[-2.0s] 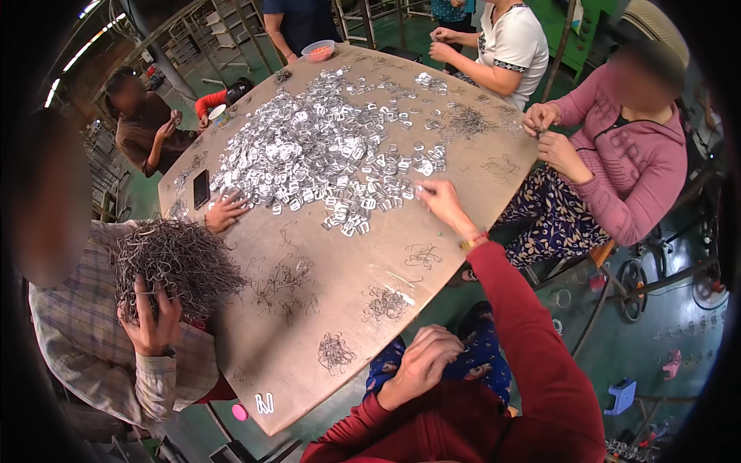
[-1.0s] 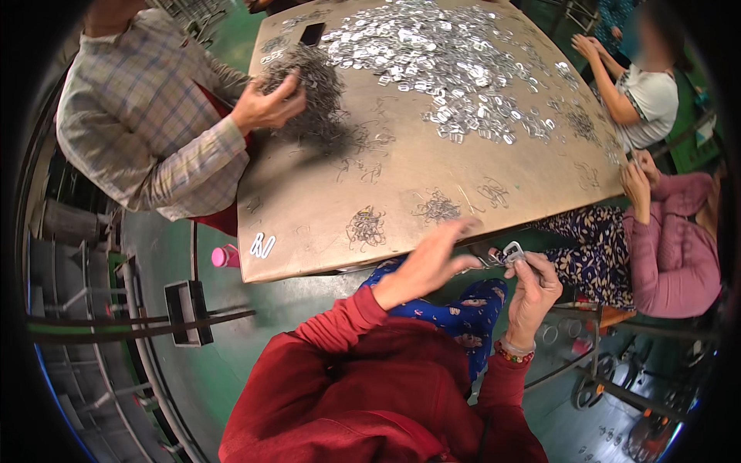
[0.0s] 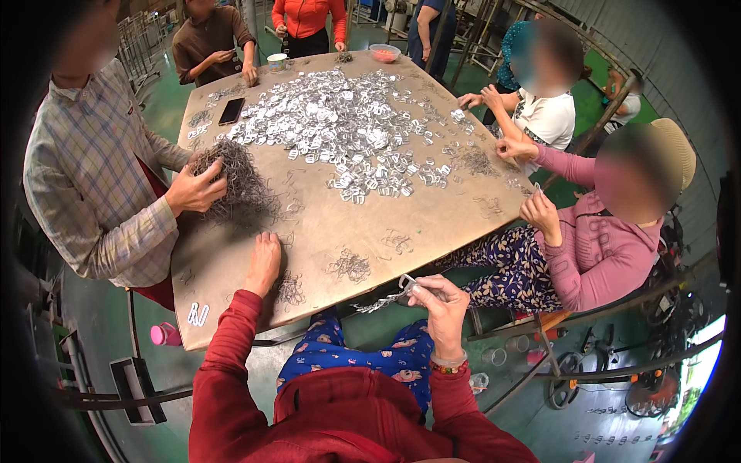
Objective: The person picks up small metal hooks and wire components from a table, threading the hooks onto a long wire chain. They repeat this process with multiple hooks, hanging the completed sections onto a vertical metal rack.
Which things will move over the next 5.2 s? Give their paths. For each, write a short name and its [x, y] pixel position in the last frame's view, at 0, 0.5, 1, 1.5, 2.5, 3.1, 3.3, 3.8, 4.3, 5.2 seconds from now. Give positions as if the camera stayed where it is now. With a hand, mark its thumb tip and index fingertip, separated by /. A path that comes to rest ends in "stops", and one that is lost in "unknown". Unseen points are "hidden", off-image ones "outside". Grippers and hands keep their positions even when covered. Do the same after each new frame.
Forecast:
long chain of metal buckles and hooks: [380, 302] [398, 311] [420, 303] [370, 299] [430, 293] [385, 309] [393, 306] [397, 305] [381, 322] [407, 297]
silver metal buckle: [408, 282] [412, 297] [423, 295] hidden hidden hidden hidden hidden hidden hidden
silver metal buckle: hidden hidden hidden [411, 196] [437, 280] [425, 300] [424, 299] [417, 295] [420, 306] [421, 290]
left hand: [274, 246]/[274, 242] [386, 289]/[387, 284] [418, 300]/[419, 293] [409, 314]/[412, 310] [423, 299]/[423, 291] [308, 232]/[310, 221] [290, 228]/[291, 225] [320, 208]/[324, 195] [321, 225]/[312, 227] [401, 283]/[400, 279]
right hand: [416, 289]/[417, 281] [420, 303]/[423, 295] [425, 302]/[427, 296] [414, 202]/[421, 210] [440, 290]/[445, 277] [428, 305]/[432, 297] [429, 307]/[433, 299] [423, 304]/[426, 294] [421, 313]/[427, 307] [423, 297]/[425, 288]

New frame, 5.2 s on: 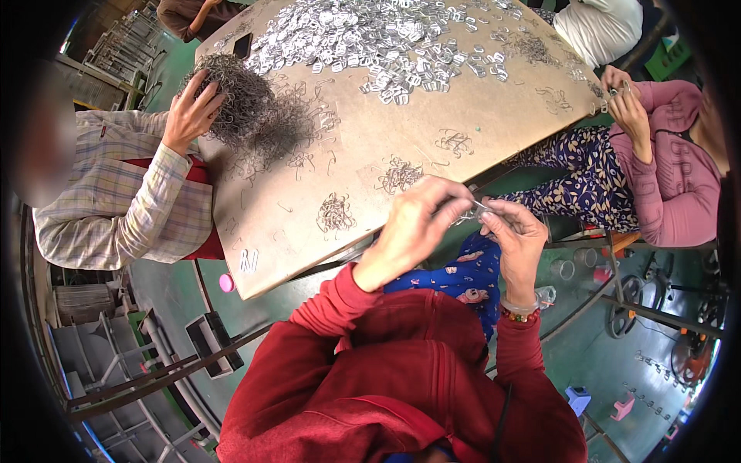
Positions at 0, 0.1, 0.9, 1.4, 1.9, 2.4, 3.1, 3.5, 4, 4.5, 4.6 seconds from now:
long chain of metal buckles and hooks: [465, 215] [482, 210] [472, 228] [463, 216] [491, 208] [483, 208] [439, 243] [439, 268] [448, 248] [479, 189] [480, 181]
silver metal buckle: hidden hidden [439, 70] [464, 108] [505, 202] [498, 202] [484, 232] [487, 249] [474, 233] [483, 178] [485, 170]
left hand: [456, 200]/[455, 194] [473, 214]/[473, 205] [475, 215]/[478, 212] [463, 207]/[466, 203] [481, 224]/[484, 217] [482, 228]/[482, 222] [321, 156]/[323, 146] [394, 169]/[392, 155] [318, 150]/[315, 148] [467, 187]/[466, 169] [473, 180]/[471, 166]
right hand: [484, 214]/[487, 203] [488, 214]/[491, 204] [423, 79]/[423, 78] [479, 106]/[470, 100] [513, 202]/[517, 183] [506, 214]/[514, 202] [495, 242]/[505, 228] [494, 256]/[508, 240] [483, 239]/[487, 230] [486, 189]/[489, 176] [486, 178]/[491, 165]

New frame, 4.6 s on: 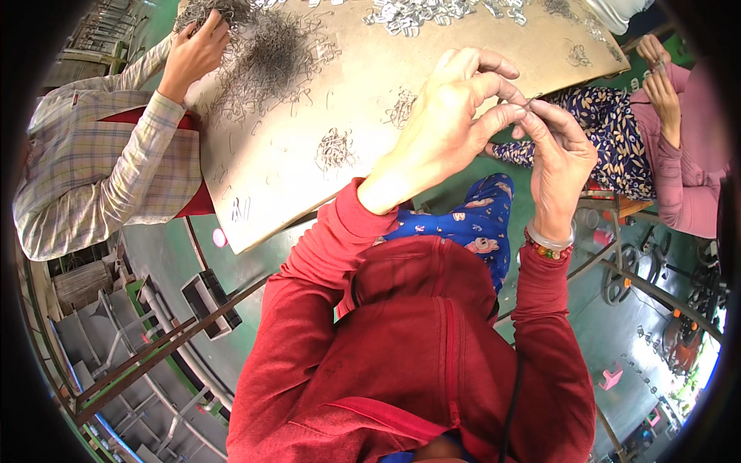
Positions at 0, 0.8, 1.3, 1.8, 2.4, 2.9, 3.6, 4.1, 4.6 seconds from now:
long chain of metal buckles and hooks: [521, 116] [505, 117] [498, 113] [493, 109] [477, 151] [497, 173] [528, 207] hidden outside
silver metal buckle: [527, 105] [512, 100] hidden hidden hidden hidden hidden hidden hidden
silver metal buckle: hidden hidden [411, 26] [499, 92] [523, 132] [500, 154] [555, 132] hidden hidden
left hand: [516, 114]/[514, 97] [499, 101]/[502, 93] [481, 137]/[482, 131] [486, 126]/[484, 122] [372, 100]/[366, 91] [345, 95]/[346, 93] [550, 128]/[545, 118] unknown
right hand: [525, 115]/[530, 102] [517, 108]/[516, 96] [410, 32]/[410, 16] [505, 91]/[503, 79] [533, 147]/[540, 138] [513, 165]/[513, 153] [555, 166]/[557, 152] unknown

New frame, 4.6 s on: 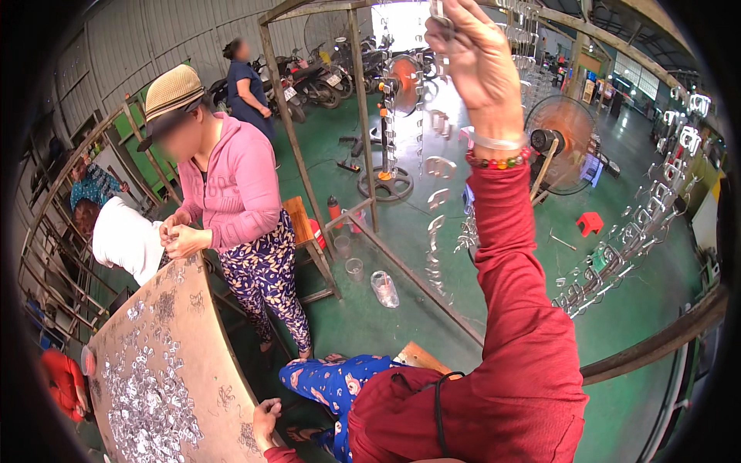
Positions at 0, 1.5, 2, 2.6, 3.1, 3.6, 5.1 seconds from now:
left hand: [280, 404]/[280, 399] [268, 462]/[266, 462] outside outside outside outside outside
right hand: [455, 9]/outside [217, 223]/[204, 202] [209, 365]/[202, 365] [207, 351]/[201, 348] [206, 355]/[199, 353] [200, 414]/[191, 414] [225, 320]/[216, 315]

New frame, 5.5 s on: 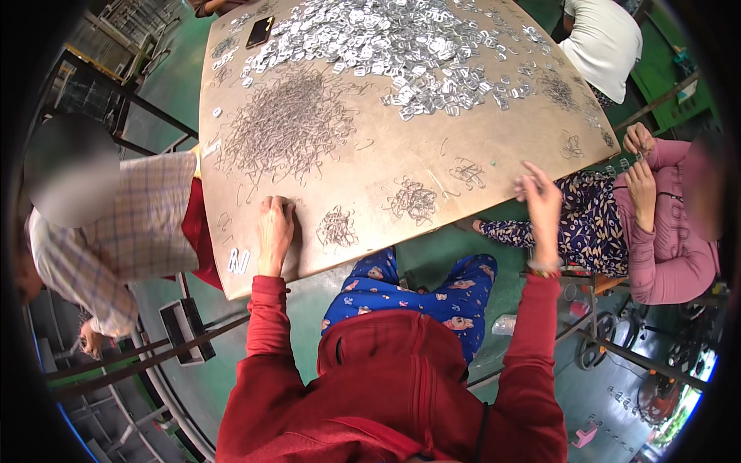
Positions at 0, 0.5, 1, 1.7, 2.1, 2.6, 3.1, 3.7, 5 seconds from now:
silver metal buckle: hidden hidden hidden hidden hidden [419, 98] [419, 143] [418, 210] [442, 237]
small wire hook: [286, 201] [349, 176] [264, 198] [157, 237] [322, 231] [410, 227] [368, 194] [409, 208] [446, 225]
left hand: [289, 204]/[285, 202] [347, 181]/[345, 178] [248, 193]/[251, 191] [165, 245]/[163, 238] [324, 231]/[328, 228] [408, 234]/[410, 232] [368, 203]/[369, 194] [409, 218]/[406, 210] [438, 230]/[438, 223]
right hand: [526, 179]/[526, 163] [450, 143]/[445, 138] [455, 139]/[447, 127] [374, 188]/[377, 174] [393, 162]/[393, 148] [412, 113]/[415, 102] [420, 144]/[420, 126] [422, 220]/[419, 202] [456, 218]/[460, 197]

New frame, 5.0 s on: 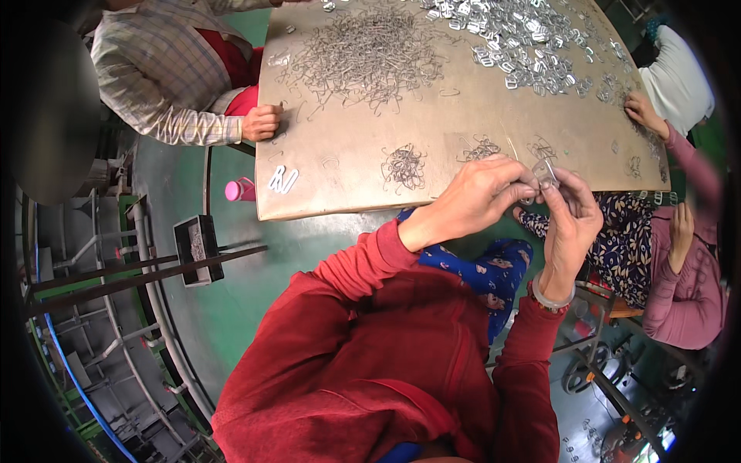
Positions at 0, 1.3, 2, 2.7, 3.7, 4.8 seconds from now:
silver metal buckle: [528, 199] [500, 215] [543, 231] [562, 268] [558, 245] hidden
silver metal buckle: [545, 174] [514, 187] [564, 224] [586, 265] [561, 232] [552, 244]
small wire hook: [535, 189] [502, 198] hidden hidden hidden hidden
left hand: [526, 191]/[528, 184] [498, 208]/[499, 202] [341, 107]/[336, 103] [533, 134]/[533, 128] [345, 74]/[350, 69] [545, 247]/[553, 239]
right hand: [545, 185]/[552, 167] [521, 199]/[526, 179] [568, 235]/[576, 221] [587, 273]/[595, 261] [565, 244]/[573, 235] [548, 248]/[557, 243]

